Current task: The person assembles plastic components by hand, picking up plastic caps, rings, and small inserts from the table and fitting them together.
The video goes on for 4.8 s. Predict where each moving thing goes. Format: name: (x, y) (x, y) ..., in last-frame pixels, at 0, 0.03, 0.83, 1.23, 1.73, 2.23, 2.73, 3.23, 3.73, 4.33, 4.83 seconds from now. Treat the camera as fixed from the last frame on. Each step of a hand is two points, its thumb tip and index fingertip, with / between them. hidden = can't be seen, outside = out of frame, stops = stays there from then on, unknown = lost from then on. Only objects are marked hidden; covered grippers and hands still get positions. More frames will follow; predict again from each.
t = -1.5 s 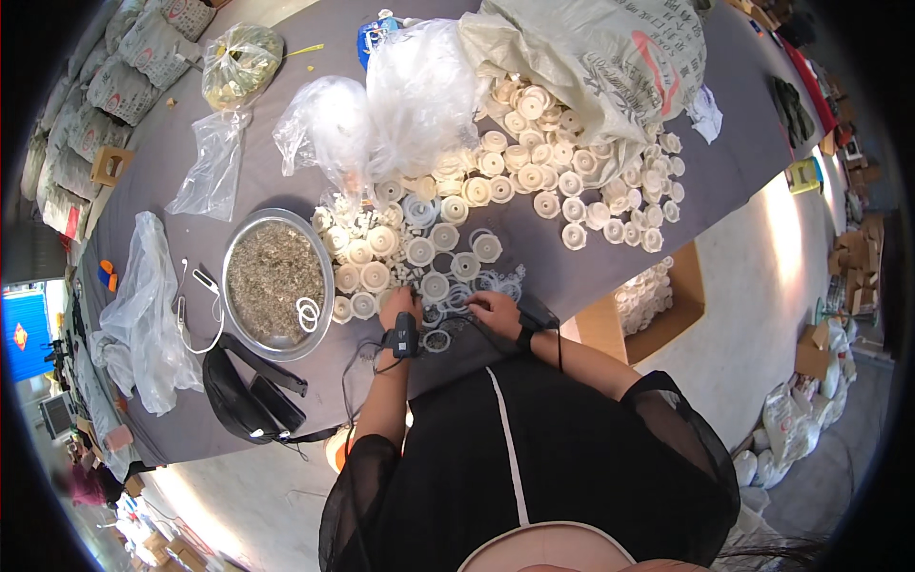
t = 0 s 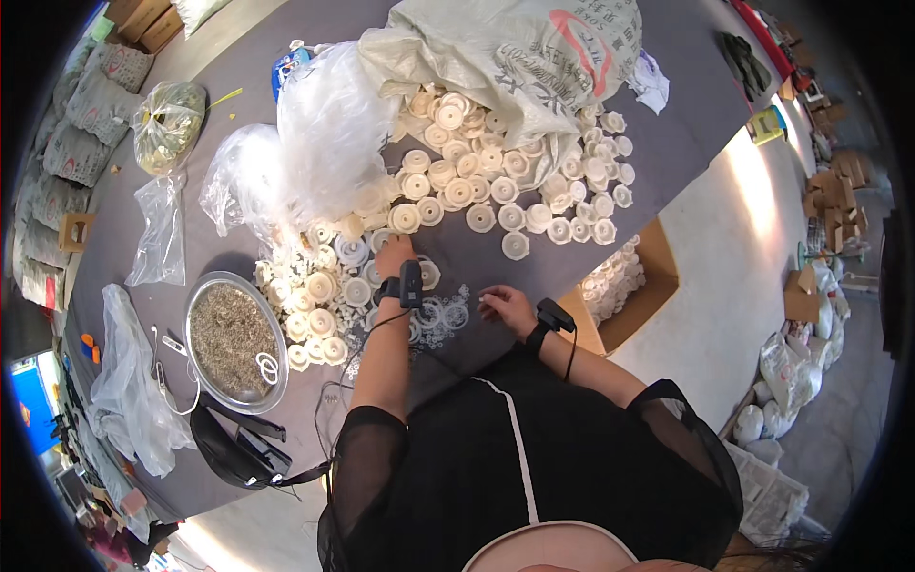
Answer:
white round plastic cap: (427, 275) (427, 275) (427, 275) (427, 275) (427, 275) (427, 275) (427, 275) (412, 298) (407, 302) (409, 309) (414, 308)
small white plastic insert: hidden hidden (464, 290) (427, 298) (427, 305) (446, 308) (443, 302) (446, 301) (420, 314) hidden hidden
left hand: (407, 249)/(404, 248) (406, 248)/(404, 246) (410, 264)/(412, 262) (404, 300)/(413, 297) (406, 303)/(416, 302) (433, 306)/(445, 306) (436, 302)/(445, 294) (407, 304)/(402, 288) (402, 307)/(394, 309) (405, 319)/(398, 321) (410, 324)/(400, 324)
right hand: (487, 296)/(481, 294) (487, 295)/(481, 293) (472, 288)/(465, 285) (440, 293)/(432, 290) (437, 303)/(432, 299) (454, 310)/(448, 306) (455, 303)/(448, 298) (454, 299)/(450, 294) (430, 314)/(426, 310) (418, 316)/(415, 312) (425, 306)/(419, 295)

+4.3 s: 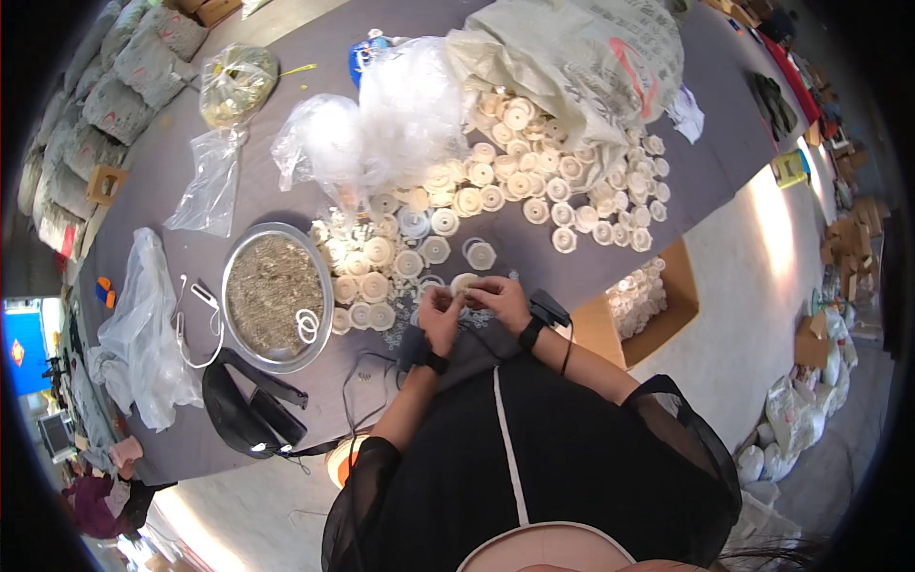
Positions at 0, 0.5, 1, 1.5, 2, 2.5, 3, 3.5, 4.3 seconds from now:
white round plastic cap: (465, 286) (453, 306) (449, 311) (482, 275) (474, 308) (478, 309) (465, 317) (450, 331) (444, 345)
left hand: (458, 297)/(450, 299) (467, 298)/(456, 298) (457, 301)/(446, 296) (369, 336)/(373, 337) (408, 316)/(406, 312) (411, 305)/(411, 299) (444, 309)/(440, 304) (446, 327)/(448, 318) (442, 341)/(445, 328)
right hand: (473, 293)/(470, 290) (480, 285)/(473, 277) (471, 287)/(465, 280) (499, 273)/(490, 268) (489, 303)/(483, 297) (487, 307)/(484, 303) (484, 319)/(477, 307) (476, 333)/(460, 324) (473, 339)/(460, 328)

